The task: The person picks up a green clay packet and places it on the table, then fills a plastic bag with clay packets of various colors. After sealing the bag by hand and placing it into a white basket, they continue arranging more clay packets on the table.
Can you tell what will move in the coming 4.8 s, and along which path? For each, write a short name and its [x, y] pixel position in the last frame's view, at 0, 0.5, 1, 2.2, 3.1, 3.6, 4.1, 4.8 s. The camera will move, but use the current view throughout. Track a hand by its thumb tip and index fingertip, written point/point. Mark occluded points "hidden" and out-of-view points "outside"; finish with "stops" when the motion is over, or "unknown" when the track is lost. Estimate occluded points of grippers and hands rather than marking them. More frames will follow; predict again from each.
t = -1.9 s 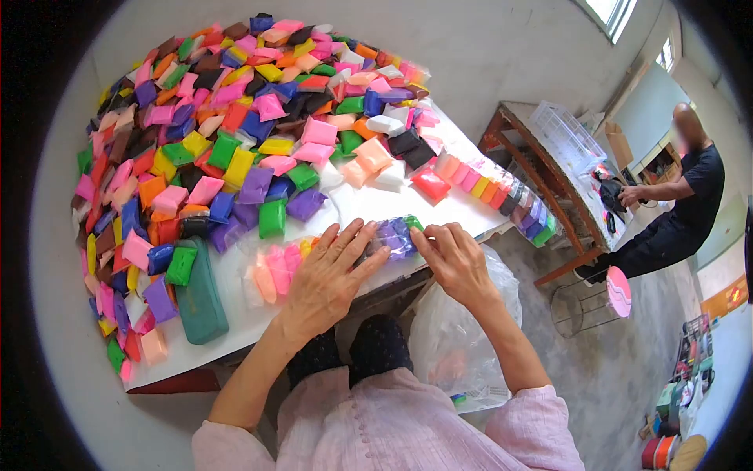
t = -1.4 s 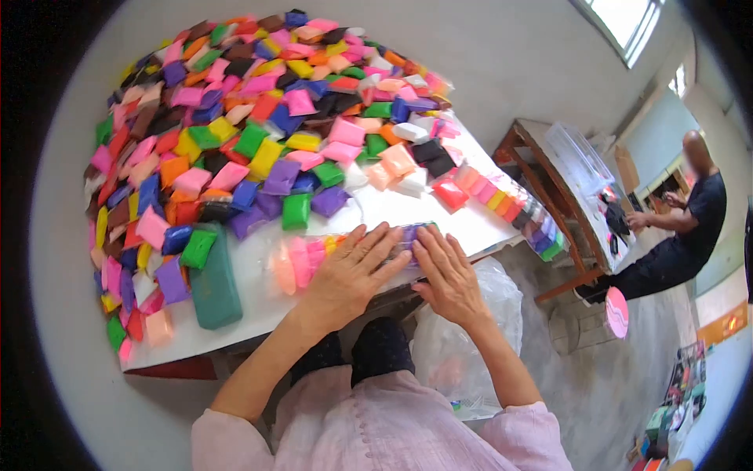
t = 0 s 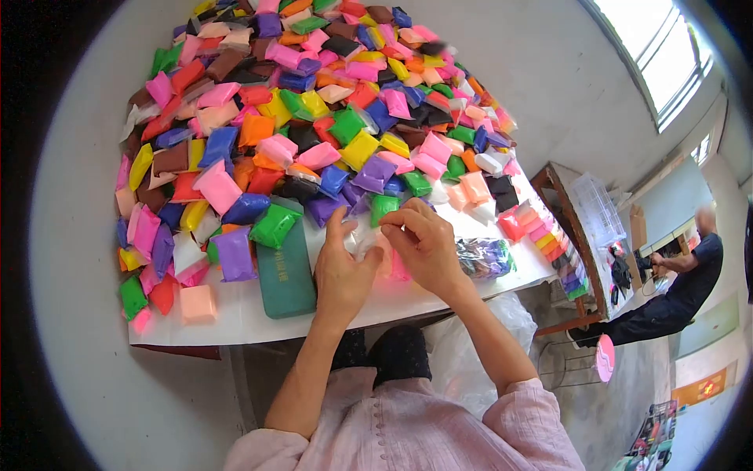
clear plastic bag of clay packets: [433, 258] [432, 258] [434, 260] [441, 257] [439, 263] [451, 273] stops
left hand: [376, 251]/[343, 207] [375, 246]/[357, 223] [369, 244]/[358, 239] [411, 281]/[396, 228] [410, 267]/[404, 228] [388, 295]/[403, 243] [381, 295]/[390, 233] [422, 304]/[443, 236]
right hand: [386, 230]/[387, 223] [384, 245]/[384, 234] [383, 254]/[386, 243] [385, 301]/[380, 280] [474, 254]/[481, 217] [486, 291]/[515, 240] [502, 294]/[532, 245] [494, 284]/[509, 244]

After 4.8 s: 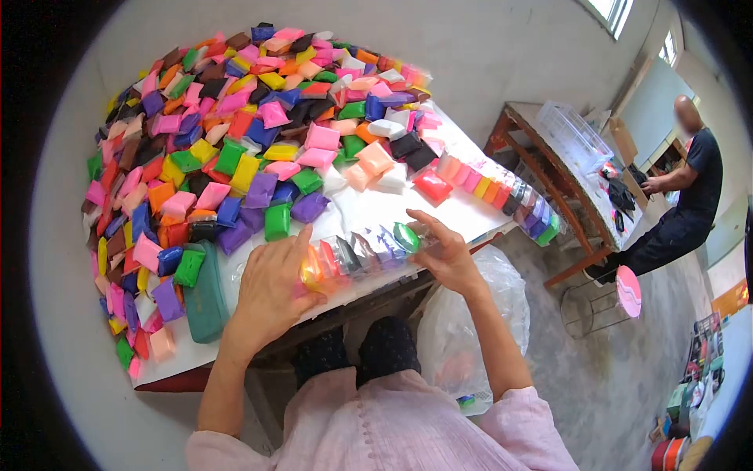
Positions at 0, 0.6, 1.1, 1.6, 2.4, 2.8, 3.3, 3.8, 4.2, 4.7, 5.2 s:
clear plastic bag of clay packets: [338, 258] [335, 258] [325, 250] [315, 253] [343, 242] [352, 238] [347, 246] [343, 247] [342, 244] [349, 257] [375, 324]
left hand: [317, 301]/[308, 229] [332, 284]/[325, 236] [314, 278]/[303, 235] [271, 284]/[244, 235] [305, 285]/[289, 208] [393, 259]/[375, 213] [386, 263]/[380, 221] [386, 268]/[378, 226] [326, 269]/[305, 234] [284, 282]/[287, 237] [308, 351]/[327, 297]
right hand: [410, 258]/[409, 207] [376, 284]/[366, 241] [352, 285]/[339, 215] [370, 267]/[355, 215] [444, 261]/[461, 211] [418, 246]/[439, 215] [410, 266]/[409, 200] [395, 271]/[396, 205] [397, 269]/[395, 224] [406, 282]/[397, 231] [428, 356]/[434, 315]

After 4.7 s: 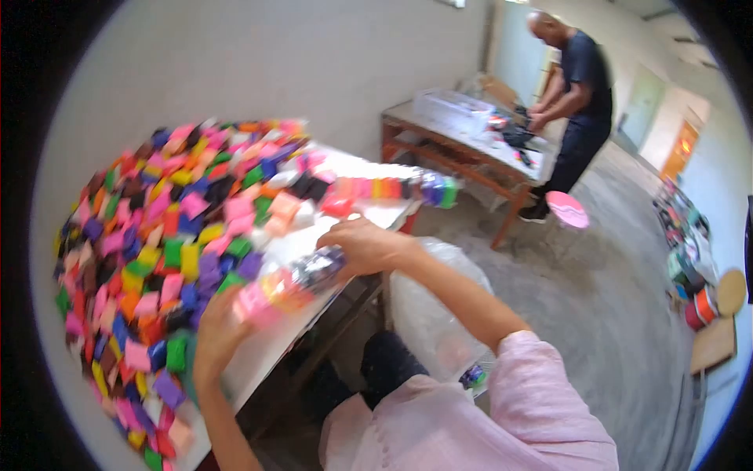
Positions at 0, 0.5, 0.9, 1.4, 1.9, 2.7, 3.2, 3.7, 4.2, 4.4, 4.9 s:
clear plastic bag of clay packets: [292, 284] [333, 323] [534, 333] [494, 374] [474, 365] hidden hidden hidden hidden hidden hidden
left hand: [253, 326]/[240, 290] [293, 368]/[289, 322] [366, 296]/[372, 263] [340, 280]/[335, 249] [342, 282]/[339, 250] [346, 286]/[340, 250] [321, 342]/[307, 314] [220, 392]/[199, 376] [220, 391]/[202, 375] [220, 391]/[202, 375] [213, 394]/[194, 378]
right hand: [343, 283]/[318, 249] [390, 330]/[376, 295] [553, 360]/[561, 343] [499, 394]/[514, 391] [473, 368]/[478, 361] [478, 396]/[480, 394] [428, 302]/[425, 283] [226, 345]/[219, 339] [264, 238]/[257, 230] [268, 240]/[256, 231] [271, 247]/[263, 231]

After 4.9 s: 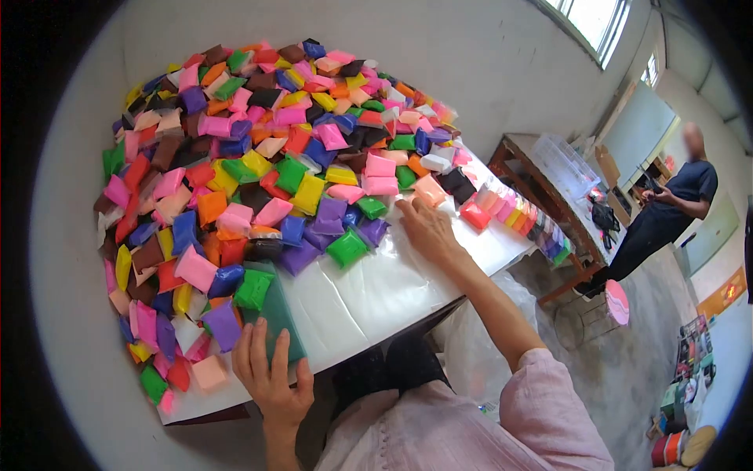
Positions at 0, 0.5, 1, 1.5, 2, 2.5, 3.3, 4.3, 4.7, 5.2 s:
white clay packet: [400, 210] [400, 280] [400, 281] [405, 284] [404, 282] [401, 283] [405, 281] [373, 277] [296, 292] [293, 286]
left hand: [297, 359]/[281, 333] [377, 291]/[373, 268] [387, 297]/[379, 296] [392, 299]/[387, 298] [390, 300]/[387, 304] [394, 302]/[389, 304] [397, 306]/[393, 305] [336, 341]/[328, 327] [302, 342]/[279, 325] [312, 339]/[286, 320]
right hand: [403, 223]/[402, 204] [412, 267]/[407, 268] [423, 280]/[432, 276] [412, 303]/[421, 299] [415, 303]/[426, 304] [400, 320]/[396, 278] [421, 301]/[427, 296] [368, 297]/[378, 251] [313, 311]/[299, 274] [314, 305]/[298, 259]

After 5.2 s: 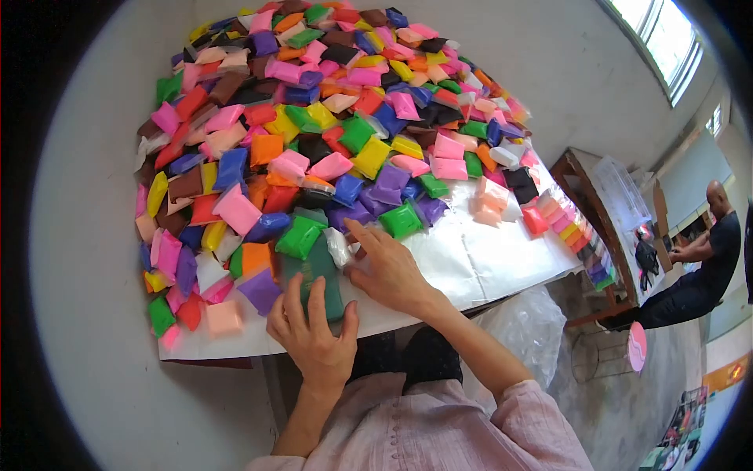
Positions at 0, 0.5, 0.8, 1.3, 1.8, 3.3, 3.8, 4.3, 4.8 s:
white clay packet: [337, 247] [340, 250] [340, 250] [340, 250] [340, 250] [340, 250] [349, 248] [358, 247] [338, 247]
peach clay packet: [491, 198] [491, 198] [487, 192] [446, 264] [452, 259] [355, 247] [356, 249] [371, 250] [354, 247]
left hand: [343, 306]/[321, 281] [355, 343]/[358, 326] [429, 349]/[440, 334] [440, 294]/[435, 274] [447, 281]/[442, 276] [314, 283]/[316, 263] [362, 266]/[361, 213] [364, 264]/[361, 228] [409, 316]/[411, 282]
right hand: [353, 272]/[348, 220] [496, 222]/[501, 206] [499, 204]/[499, 179] [461, 288]/[473, 264] [463, 281]/[474, 279] [367, 268]/[362, 237] [365, 267]/[361, 232] [380, 270]/[376, 232] [469, 192]/[467, 169]

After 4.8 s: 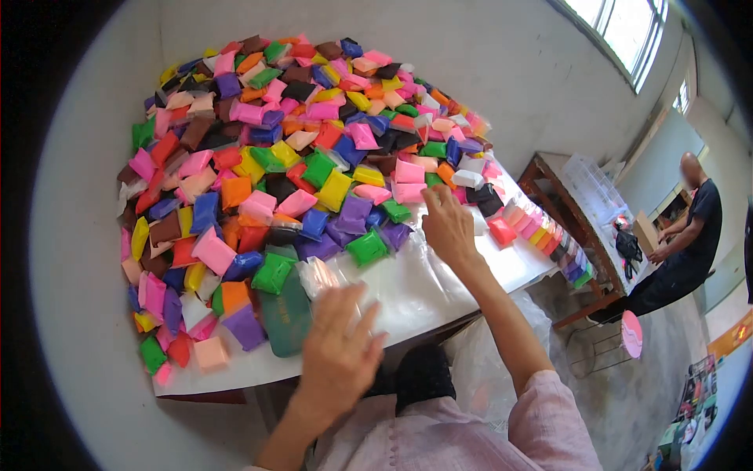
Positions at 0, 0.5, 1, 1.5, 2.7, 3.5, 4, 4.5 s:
light pink clay packet: [408, 193] [414, 272] [415, 282] [417, 284] [338, 269] stops
left hand: [379, 338]/[375, 306] [413, 330]/[410, 307] [418, 306]/[406, 302] [412, 308]/[409, 309] [289, 292]/[292, 274] [377, 353]/[386, 338] [386, 329]/[397, 318] [389, 324]/[398, 316]
right hand: [430, 213]/[426, 191] [428, 286]/[421, 259] [431, 299]/[437, 287] [434, 303]/[443, 301] [343, 293]/[339, 253] [368, 278]/[363, 243] [246, 235]/[234, 233] [409, 209]/[409, 204]

